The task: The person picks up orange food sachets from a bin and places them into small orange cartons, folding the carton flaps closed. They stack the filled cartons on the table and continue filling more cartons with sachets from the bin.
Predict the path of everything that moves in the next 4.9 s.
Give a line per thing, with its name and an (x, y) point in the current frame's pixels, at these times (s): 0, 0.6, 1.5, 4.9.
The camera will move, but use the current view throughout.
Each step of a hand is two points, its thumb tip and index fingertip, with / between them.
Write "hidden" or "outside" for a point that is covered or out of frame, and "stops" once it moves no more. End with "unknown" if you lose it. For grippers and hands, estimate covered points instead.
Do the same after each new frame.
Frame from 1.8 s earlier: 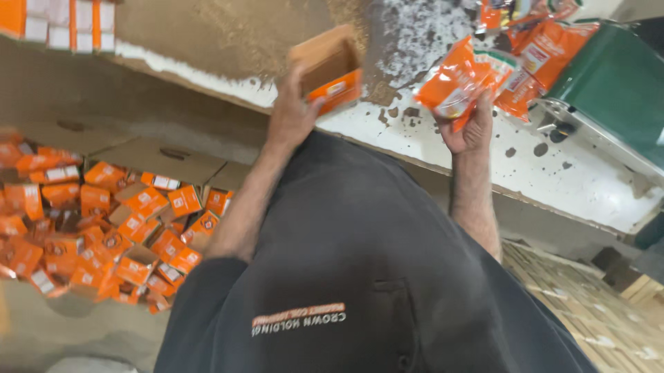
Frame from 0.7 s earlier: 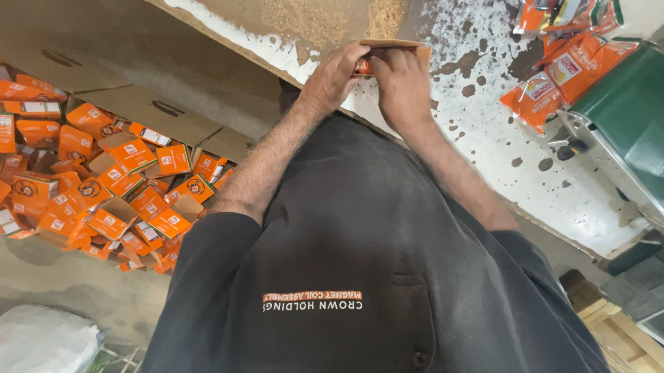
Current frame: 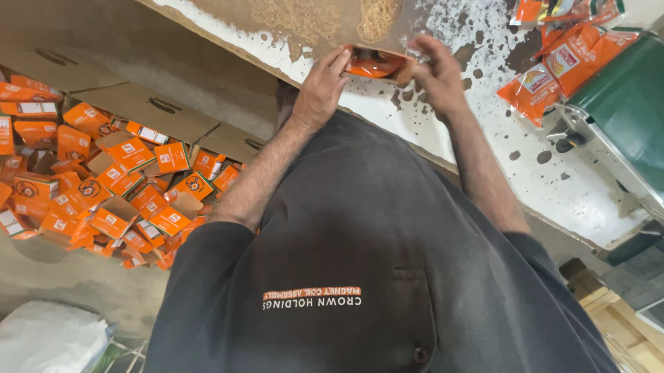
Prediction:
left hand: (346, 80)/(345, 51) (348, 73)/(351, 36) (364, 63)/(373, 33) (295, 75)/(267, 36)
right hand: (414, 71)/(416, 43) (385, 95)/(376, 62) (378, 74)/(385, 30) outside

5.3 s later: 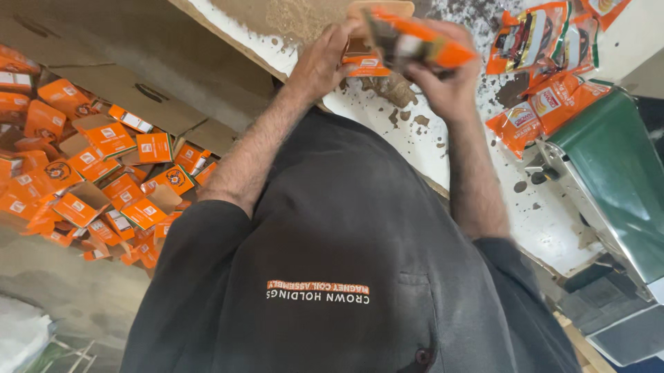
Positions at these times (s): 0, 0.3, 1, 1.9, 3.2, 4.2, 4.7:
small orange carton: (365, 50) (376, 53) (382, 62) (371, 64) (365, 71) (368, 67) outside
orange sachet: (417, 44) (373, 59) (364, 73) (369, 69) hidden hidden hidden
left hand: (353, 67)/(356, 24) (354, 68)/(350, 30) (351, 83)/(354, 51) (345, 84)/(337, 48) (357, 92)/(374, 49) (354, 89)/(365, 68) outside
right hand: (406, 64)/(426, 23) (386, 61)/(377, 45) (376, 91)/(372, 70) (394, 85)/(394, 69) (361, 93)/(381, 53) (366, 84)/(377, 43) outside

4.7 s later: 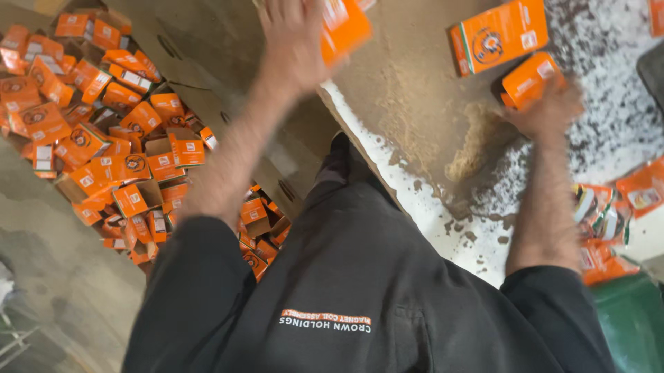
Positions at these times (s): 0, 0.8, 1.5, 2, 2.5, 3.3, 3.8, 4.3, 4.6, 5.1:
small orange carton: (532, 82) (435, 176) (406, 176) (469, 186) (449, 182) (456, 192) (464, 199) (464, 198) (460, 200) (448, 198)
orange sachet: (588, 207) (588, 207) (539, 209) (548, 247) (488, 202) (466, 222) (458, 214) (465, 211) (470, 215) hidden
left hand: (347, 61)/outside (400, 164)/(401, 124) (383, 174)/(374, 143) (433, 187)/(450, 163) (430, 183)/(444, 161) (424, 187)/(441, 176) (425, 187)/(442, 177) (425, 188)/(443, 177) (419, 193)/(431, 175) (416, 189)/(426, 180)
right hand: (490, 109)/(551, 64) (459, 193)/(437, 175) (489, 194)/(536, 193) (506, 240)/(520, 220) (467, 193)/(470, 181) (447, 216)/(456, 193) (448, 198)/(449, 187) (420, 212)/(437, 187) (476, 212)/(478, 198) (448, 216)/(451, 195)

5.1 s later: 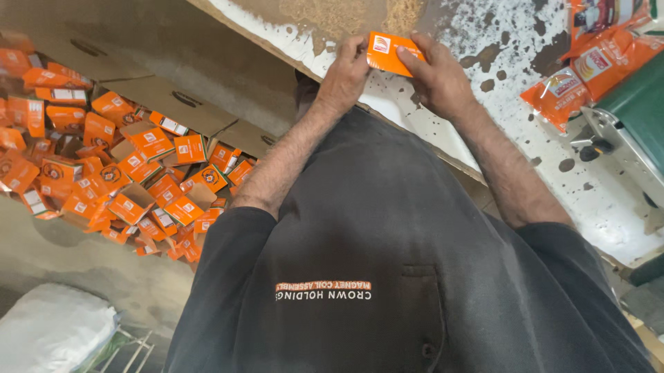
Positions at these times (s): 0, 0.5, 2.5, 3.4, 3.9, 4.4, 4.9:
small orange carton: hidden hidden outside (359, 57) (354, 47) (323, 118) (326, 95)
orange sachet: (605, 16) (605, 16) (605, 16) outside (468, 71) (454, 96) (446, 100)
left hand: (367, 67)/(371, 49) (382, 68)/(391, 23) outside (377, 76)/outside (348, 37)/(349, 2) (338, 126)/(375, 88) (324, 77)/(337, 49)
right hand: (413, 81)/(401, 51) (391, 72)/(406, 25) outside outside (443, 79)/(485, 55) (468, 99)/(462, 82) (460, 98)/(456, 86)

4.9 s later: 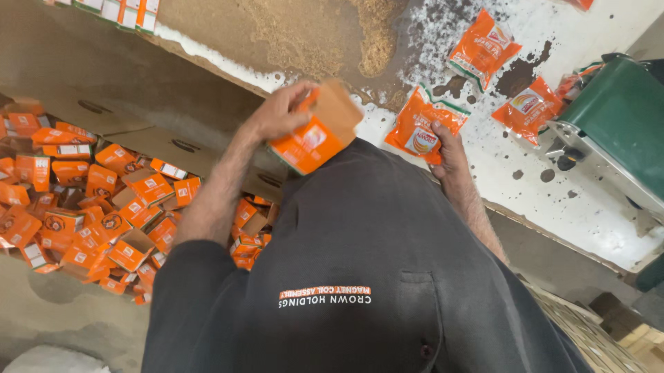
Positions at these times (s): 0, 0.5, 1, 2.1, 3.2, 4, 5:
small orange carton: (314, 130) (372, 61) (364, 70) (366, 73) (355, 74) (360, 62) (188, 35)
orange sachet: (425, 126) (394, 99) (339, 87) (358, 74) hidden hidden hidden
left hand: (312, 114)/(321, 90) (358, 80)/(349, 43) (350, 86)/(350, 57) (347, 96)/(330, 69) (356, 89)/(352, 53) (361, 93)/(353, 55) (262, 81)/(252, 61)
right hand: (437, 123)/(432, 113) (400, 104)/(409, 79) (367, 85)/(356, 71) (403, 91)/(418, 55) (365, 92)/(369, 56) (372, 84)/(377, 43) outside

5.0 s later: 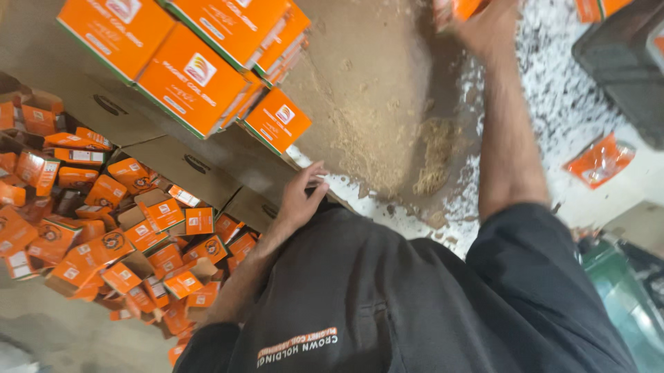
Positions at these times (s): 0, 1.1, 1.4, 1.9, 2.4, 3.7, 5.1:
small orange carton: (463, 8) (426, 190) (420, 194) (429, 196) (431, 206) (414, 201) (415, 207)
orange sachet: hidden (498, 218) (439, 215) (424, 223) (434, 223) hidden hidden
left hand: (328, 182)/(321, 159) (405, 205)/(414, 179) (402, 203)/(411, 183) (402, 206)/(410, 193) (400, 205)/(413, 198) (396, 205)/(401, 191) (403, 214)/(407, 207)
right hand: (442, 35)/(447, 12) (483, 220)/(494, 195) (439, 214)/(440, 196) (420, 211)/(424, 209) (404, 226)/(414, 204) (427, 217)/(423, 198) (412, 221)/(432, 196)

